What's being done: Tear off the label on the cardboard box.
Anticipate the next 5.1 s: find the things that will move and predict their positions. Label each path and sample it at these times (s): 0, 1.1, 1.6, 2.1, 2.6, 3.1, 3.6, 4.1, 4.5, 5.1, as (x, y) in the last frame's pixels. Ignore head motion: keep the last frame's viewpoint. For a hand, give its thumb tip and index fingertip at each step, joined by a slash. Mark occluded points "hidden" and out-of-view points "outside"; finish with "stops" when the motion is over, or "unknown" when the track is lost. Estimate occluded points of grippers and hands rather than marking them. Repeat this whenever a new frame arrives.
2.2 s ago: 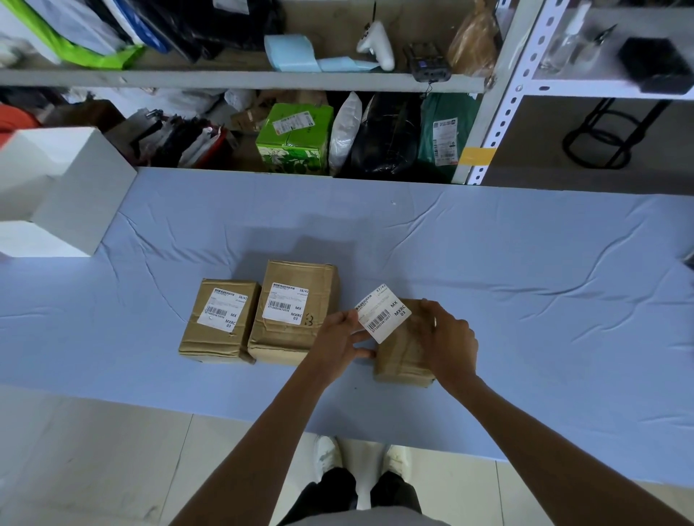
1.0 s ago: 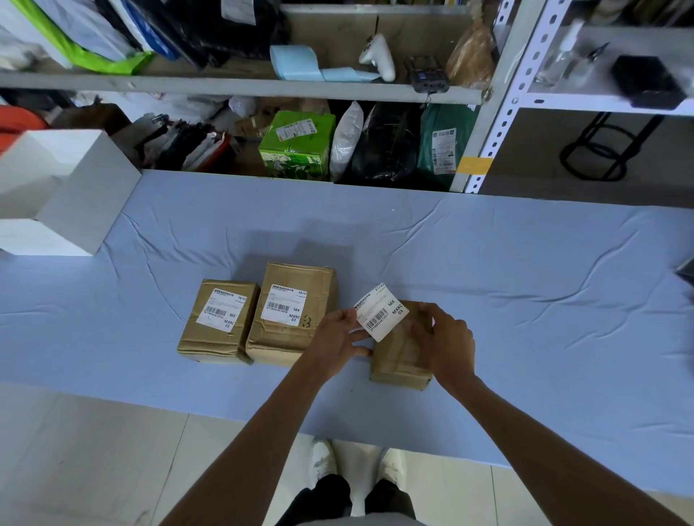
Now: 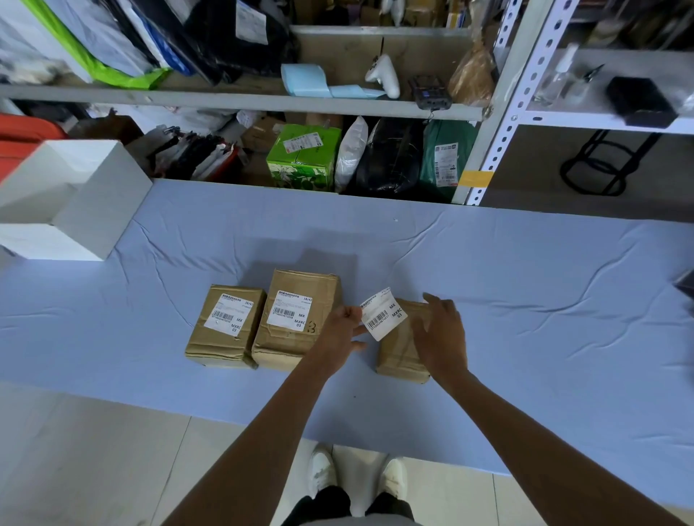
white barcode label: (383, 313) (371, 298) (379, 299) (365, 296) (368, 281) (358, 277) (366, 272) (350, 274) (346, 275) (307, 286)
left hand: (360, 310)/(364, 315) (348, 297)/(358, 295) (375, 308)/(371, 289) (361, 289)/(362, 287) (371, 288)/(373, 273) (365, 280)/(364, 275) (372, 278)/(366, 269) (343, 269)/(345, 272) (347, 265)/(340, 268) (305, 287)/(303, 286)
right hand: (418, 320)/(422, 295) (395, 311)/(385, 308) (395, 306)/(391, 306) (363, 297)/(361, 292) (378, 282)/(379, 278) (362, 282)/(361, 278) (370, 279)/(372, 270) (352, 273)/(350, 266) (351, 270)/(344, 263) (310, 294)/(303, 285)

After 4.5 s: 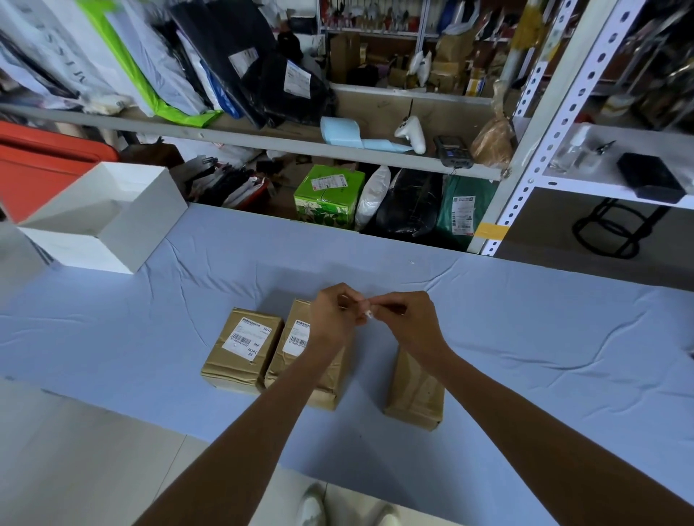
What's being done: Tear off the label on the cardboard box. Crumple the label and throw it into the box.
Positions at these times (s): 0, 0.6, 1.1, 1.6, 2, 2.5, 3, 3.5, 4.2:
white barcode label: (368, 312) (331, 319) (161, 334) (81, 301) (65, 248) hidden hidden hidden hidden
left hand: (369, 303)/(362, 305) (329, 319)/(327, 318) (160, 338)/(155, 334) (82, 304)/(72, 302) (63, 251)/(58, 250) (27, 207)/(26, 194) (35, 204)/(31, 191) (68, 225)/(68, 209) (198, 282)/(202, 264)
right hand: (372, 308)/(367, 301) (332, 327)/(327, 317) (164, 336)/(167, 330) (85, 303)/(84, 297) (66, 250)/(68, 243) (62, 189)/(58, 183) (48, 199)/(66, 188) (72, 213)/(90, 200) (228, 282)/(250, 261)

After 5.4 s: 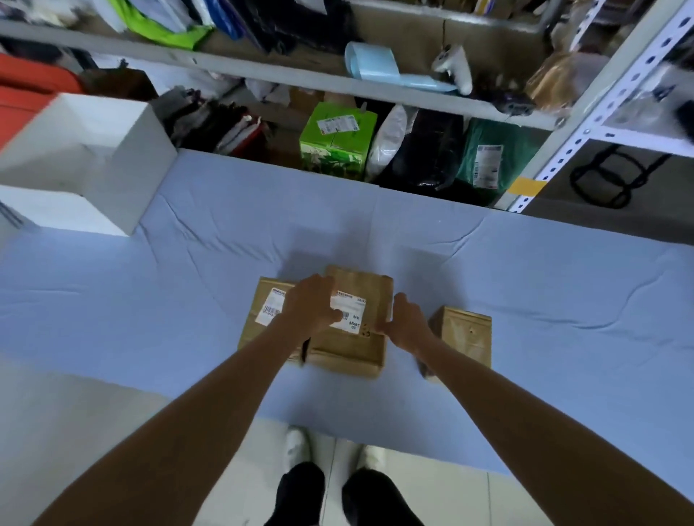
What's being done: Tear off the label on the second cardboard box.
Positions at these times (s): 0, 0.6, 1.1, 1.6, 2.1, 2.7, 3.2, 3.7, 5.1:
large brown cardboard box: (352, 321) (376, 322) stops
left hand: (341, 311)/(334, 287) (352, 320)/(353, 297) (359, 332)/(353, 298) (357, 327)/(354, 293) (357, 326)/(355, 290) (355, 326)/(360, 295) (357, 327)/(359, 294) (359, 301)/(354, 297) (365, 340)/(353, 300)
right hand: (374, 324)/(394, 306) (412, 335)/(408, 320) (394, 337)/(401, 309) (389, 344)/(405, 293) (390, 344)/(409, 290) (388, 344)/(409, 293) (387, 343)/(409, 293) (388, 344)/(409, 293) (388, 351)/(408, 295)

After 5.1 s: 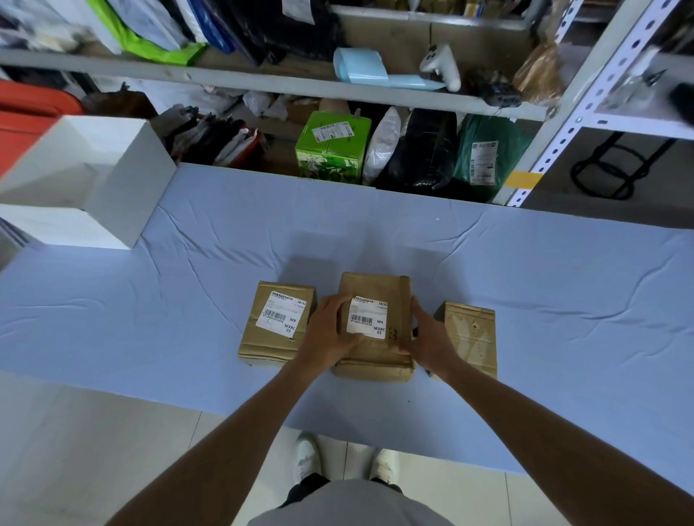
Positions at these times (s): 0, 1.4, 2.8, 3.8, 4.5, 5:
left hand: (366, 338)/(351, 299) (350, 303)/(353, 305) (357, 312)/(356, 314) stops

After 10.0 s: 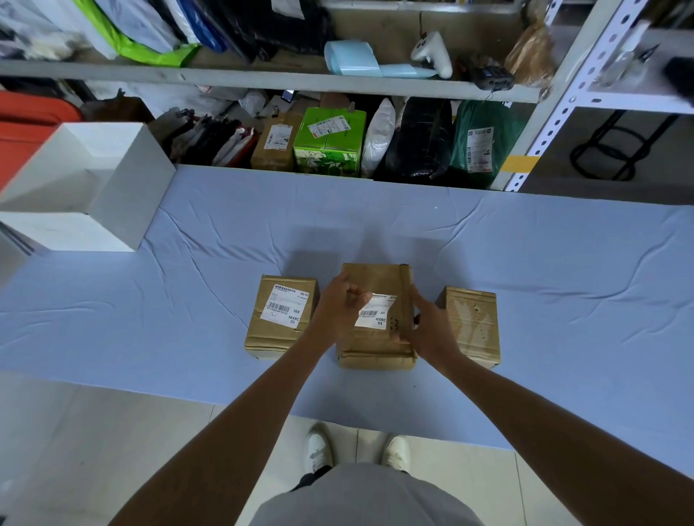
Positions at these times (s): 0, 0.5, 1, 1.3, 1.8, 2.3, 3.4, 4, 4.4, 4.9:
white barcode label: (374, 311) (376, 311) (382, 313) (384, 312) (367, 294) (355, 283) (363, 294) (365, 305) (365, 312) (364, 305)
left hand: (369, 292)/(365, 295) (368, 293)/(364, 295) (370, 291)/(366, 297) (369, 289)/(367, 295) (347, 276)/(348, 281) (332, 274)/(340, 282) (341, 284)/(345, 291) (347, 287)/(346, 296) (347, 292)/(345, 302) (346, 286)/(347, 295)
right hand: (397, 339)/(406, 278) (394, 338)/(409, 279) (397, 335)/(409, 281) (399, 338)/(407, 280) (394, 338)/(417, 288) (404, 311)/(417, 306) (401, 302)/(421, 300) (402, 299)/(421, 299) (398, 298)/(416, 298) (371, 305)/(418, 295)

